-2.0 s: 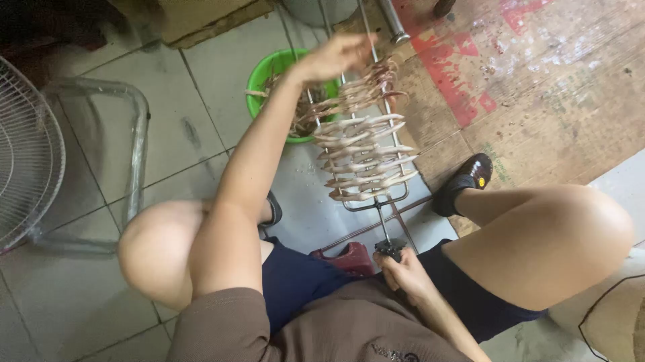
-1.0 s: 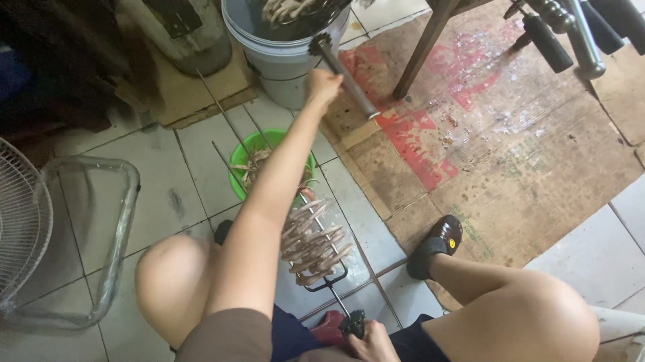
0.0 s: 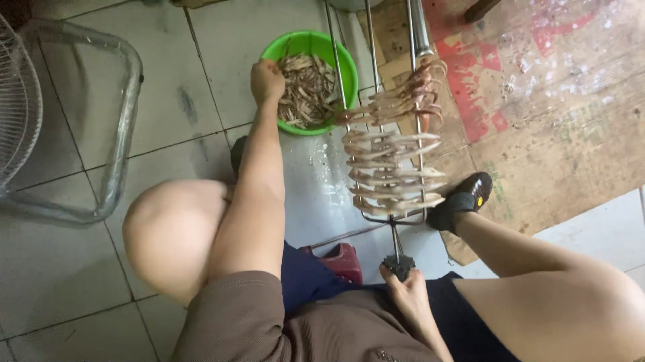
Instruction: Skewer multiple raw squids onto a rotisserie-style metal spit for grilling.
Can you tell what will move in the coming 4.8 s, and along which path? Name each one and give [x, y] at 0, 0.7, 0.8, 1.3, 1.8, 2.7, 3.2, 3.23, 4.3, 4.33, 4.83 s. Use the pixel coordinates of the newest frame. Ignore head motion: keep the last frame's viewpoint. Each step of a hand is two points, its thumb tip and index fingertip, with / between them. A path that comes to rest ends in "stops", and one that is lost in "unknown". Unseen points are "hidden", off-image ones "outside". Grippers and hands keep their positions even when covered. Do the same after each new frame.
three-pronged metal spit loaded with squid: [391, 146] [406, 162] [407, 164] [415, 172] [430, 187] [429, 188] [430, 180] [426, 180] [395, 152] [394, 156] [383, 150]
grey plastic bucket holding spits: [353, 4] outside outside outside hidden hidden hidden hidden outside stops
left hand: [273, 63]/[272, 63] outside outside outside [311, 102]/[315, 105] [304, 112]/[306, 109] [305, 110]/[301, 109] [304, 111]/[300, 108] outside outside outside

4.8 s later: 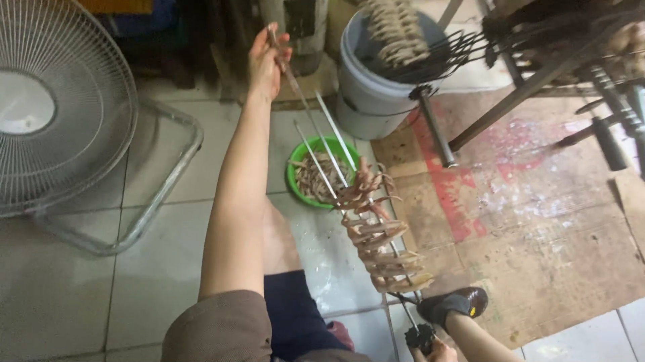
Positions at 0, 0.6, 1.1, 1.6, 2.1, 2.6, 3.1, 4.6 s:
three-pronged metal spit loaded with squid: [371, 226] [371, 226] [386, 201] [383, 218] [385, 217] [383, 217] [382, 216] [393, 216]
pale raw squid piece: [278, 48] [273, 42] [361, 83] [366, 111] [362, 109] [362, 108] [359, 109] hidden
left hand: [278, 44]/[276, 28] [274, 40]/[279, 32] [354, 81]/[370, 73] [351, 101]/[356, 106] [345, 106]/[349, 107] [345, 100]/[347, 102] [342, 106]/[343, 107] [346, 136]/[344, 139]
right hand: [425, 291]/[429, 290] [413, 344]/[422, 336] [389, 332]/[391, 338] [386, 344]/[391, 352] [390, 344]/[395, 356] [390, 340]/[395, 354] [389, 339]/[394, 354] [388, 332]/[395, 345]

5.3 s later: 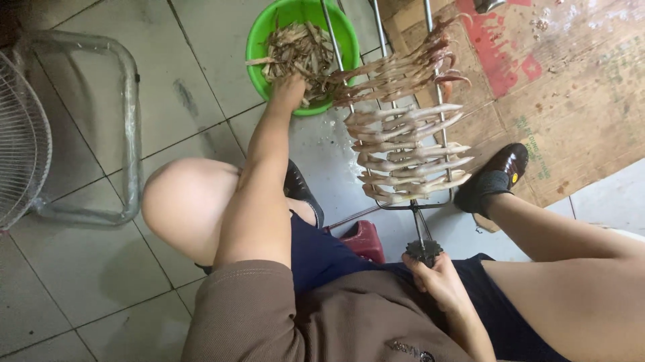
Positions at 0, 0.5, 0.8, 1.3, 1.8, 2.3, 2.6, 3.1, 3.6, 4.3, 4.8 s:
three-pronged metal spit loaded with squid: [401, 119] [388, 110] [348, 117] [369, 113] [364, 118] [353, 129] [344, 133] [333, 123] [374, 101] [359, 107] [378, 104]
pale raw squid piece: [297, 76] outside outside outside outside outside outside hidden hidden hidden outside
left hand: [300, 92]/[303, 89] outside outside outside outside outside outside outside outside outside outside
right hand: [405, 256]/[415, 269] [407, 252]/[413, 252] [410, 246]/[418, 231] [417, 240]/[425, 226] [412, 249]/[418, 238] [412, 257]/[415, 250] [406, 266]/[404, 259] [393, 259]/[396, 250] [387, 244]/[389, 242] [384, 248]/[391, 244] [388, 248]/[394, 249]

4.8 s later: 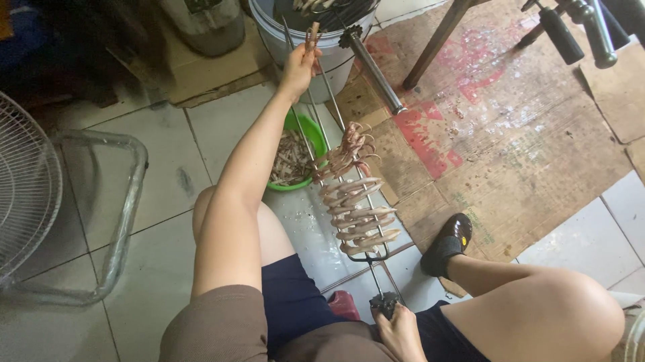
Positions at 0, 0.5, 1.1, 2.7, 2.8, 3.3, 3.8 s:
three-pronged metal spit loaded with squid: [351, 186] [355, 184] [354, 185] [357, 181] [360, 187] [367, 194] [362, 193]
pale raw squid piece: [312, 42] [324, 55] [330, 53] hidden hidden hidden hidden
left hand: [313, 50]/[320, 54] [325, 51]/[335, 55] [326, 56]/[335, 52] unknown
right hand: [374, 309]/[381, 311] [379, 304]/[385, 309] [376, 303]/[382, 310] [374, 304]/[376, 309] [379, 313]/[385, 320] [384, 319]/[396, 334] [380, 313]/[388, 325]

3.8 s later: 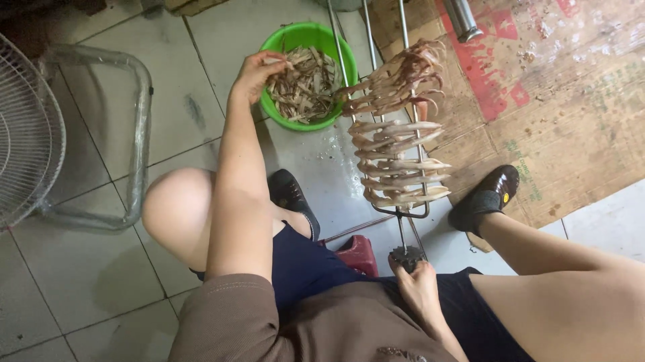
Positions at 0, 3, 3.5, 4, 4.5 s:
three-pronged metal spit loaded with squid: [393, 126] [371, 136] [385, 129] stops
pale raw squid piece: [277, 62] hidden outside outside outside
left hand: [284, 66]/[285, 61] outside outside outside outside
right hand: [393, 259]/[400, 270] [412, 280]/[414, 275] [393, 272]/[398, 282] [398, 270]/[403, 278] [401, 273]/[408, 282]

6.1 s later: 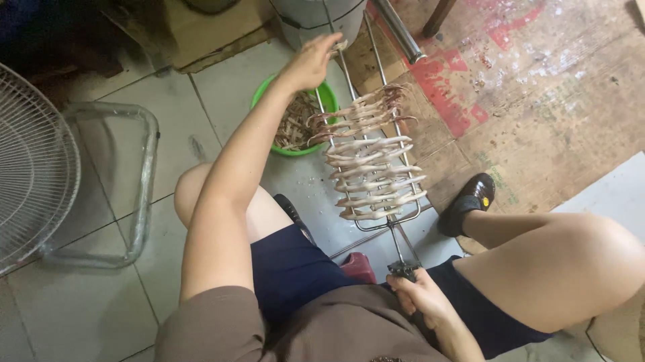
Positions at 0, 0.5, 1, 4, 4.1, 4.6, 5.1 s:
three-pronged metal spit loaded with squid: [369, 148] [373, 146] [379, 149] [337, 173] [335, 173] [322, 170] [355, 150]
pale raw squid piece: [335, 48] [360, 98] hidden hidden hidden hidden hidden
left hand: [325, 54]/[340, 33] [341, 102]/[369, 89] [288, 67]/[289, 71] outside outside outside [319, 40]/[331, 26]
right hand: [389, 278]/[397, 289] [391, 277]/[399, 288] [392, 277]/[400, 288] [405, 296]/[409, 277] unknown

